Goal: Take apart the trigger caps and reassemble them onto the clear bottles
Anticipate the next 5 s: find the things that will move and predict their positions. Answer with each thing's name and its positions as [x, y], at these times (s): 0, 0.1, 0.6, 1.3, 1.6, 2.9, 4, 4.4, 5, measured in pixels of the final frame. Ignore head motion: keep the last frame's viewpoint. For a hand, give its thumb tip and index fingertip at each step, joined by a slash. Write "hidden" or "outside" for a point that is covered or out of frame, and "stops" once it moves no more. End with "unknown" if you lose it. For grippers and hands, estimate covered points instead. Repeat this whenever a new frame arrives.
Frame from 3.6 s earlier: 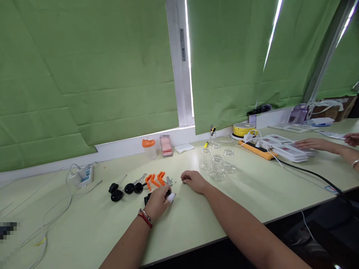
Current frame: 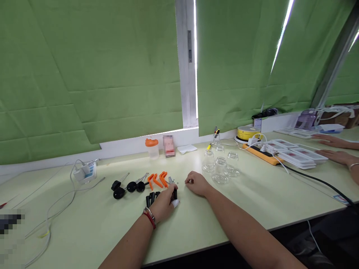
right hand: [188, 184]/[186, 185] [188, 185]/[186, 185] [188, 185]/[186, 187] [177, 189]/[177, 189] [177, 189]/[177, 190] [190, 179]/[186, 177] [179, 183]/[173, 180] [178, 185]/[173, 181] [178, 187]/[173, 183]

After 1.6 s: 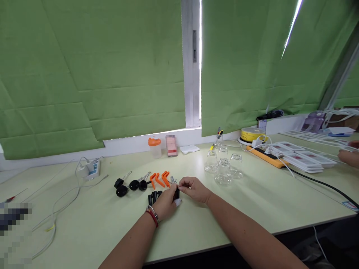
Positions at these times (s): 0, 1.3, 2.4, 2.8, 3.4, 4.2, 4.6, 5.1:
right hand: [180, 189]/[179, 189] [193, 179]/[188, 177] [181, 183]/[175, 179] [180, 184]/[175, 181] [180, 186]/[176, 183] stops

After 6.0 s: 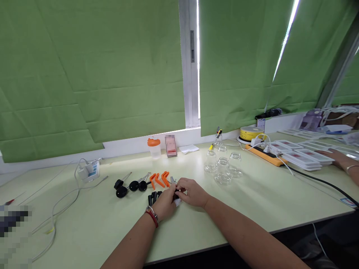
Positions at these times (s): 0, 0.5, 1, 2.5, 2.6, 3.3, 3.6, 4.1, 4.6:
black plastic nozzle piece: [176, 196] [181, 195] [183, 199] [179, 201] [179, 202] hidden hidden hidden hidden
bunch of black plastic nozzle pieces: [154, 197] [157, 200] [161, 202] [171, 203] [171, 202] [178, 200] stops
left hand: [179, 200]/[181, 193] [159, 186]/[160, 189] [165, 189]/[166, 192] [172, 206]/[172, 193] [172, 209]/[172, 193] [174, 198]/[178, 196] [171, 198]/[174, 198] [164, 197]/[165, 196] unknown
right hand: [179, 193]/[180, 194] [182, 187]/[182, 186] [181, 190]/[180, 191] [175, 198]/[173, 193] [176, 198]/[174, 193] [180, 199]/[174, 191] [179, 200]/[173, 194] [179, 200]/[175, 194] [178, 200]/[176, 192]

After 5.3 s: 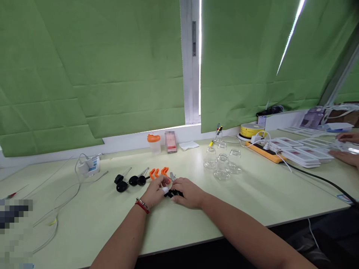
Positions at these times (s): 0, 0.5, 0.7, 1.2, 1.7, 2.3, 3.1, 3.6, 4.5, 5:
bunch of black plastic nozzle pieces: [174, 194] [169, 193] hidden hidden hidden hidden [200, 169] [196, 168] stops
left hand: [167, 189]/[170, 185] [163, 183]/[165, 182] [162, 183]/[164, 182] [162, 184]/[164, 182] [163, 184]/[166, 182] [171, 187]/[174, 181] [172, 187]/[174, 179] [172, 187]/[174, 179] stops
right hand: [172, 200]/[170, 192] [169, 214]/[161, 194] [168, 215]/[161, 195] [169, 215]/[161, 195] [186, 199]/[179, 184] [186, 174]/[186, 165] [183, 178]/[181, 175] [178, 186]/[173, 182] [179, 185]/[177, 178] [178, 185]/[175, 177]

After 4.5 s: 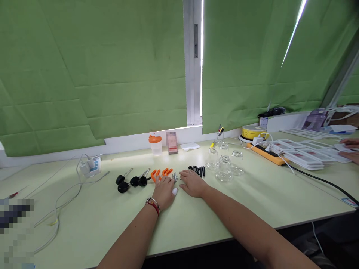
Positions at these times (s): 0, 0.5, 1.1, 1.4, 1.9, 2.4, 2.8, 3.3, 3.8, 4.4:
bunch of small metal springs: [175, 178] [175, 177] [175, 176] [175, 176] [175, 175] [181, 174] stops
left hand: [176, 188]/[176, 186] [177, 188]/[177, 184] [180, 188]/[180, 182] [183, 191]/[180, 180] [185, 193]/[180, 179] [192, 192]/[185, 178] [194, 190]/[187, 176] [175, 176]/[169, 168] [170, 176]/[161, 169] [172, 177]/[166, 170]
right hand: [180, 186]/[179, 179] [180, 187]/[177, 178] [179, 187]/[176, 177] [182, 185]/[180, 175] [184, 183]/[183, 174] [186, 184]/[184, 173] [187, 183]/[184, 173] [186, 183]/[185, 172] [189, 181]/[187, 169] [189, 181]/[188, 169]

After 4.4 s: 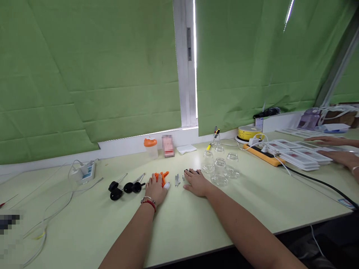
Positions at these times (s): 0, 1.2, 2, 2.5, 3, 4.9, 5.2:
bunch of orange triggers: [162, 178] [171, 180] stops
black cap with tube and stem: [137, 188] [137, 188] [137, 188] [137, 188] [147, 185] [144, 176] [146, 177]
black cap with tube: [128, 188] hidden [133, 188] [139, 187] [139, 185] hidden hidden
black cap with tube: [116, 194] hidden hidden [135, 196] hidden [129, 193] [129, 193]
black cap with tube: [113, 186] [111, 187] hidden hidden hidden [125, 186] [125, 186]
left hand: [167, 182]/[161, 174] [132, 174]/[132, 171] [128, 185]/[127, 184] [131, 186]/[131, 181] [141, 182]/[140, 176] [150, 174]/[147, 173] [153, 177]/[147, 172]

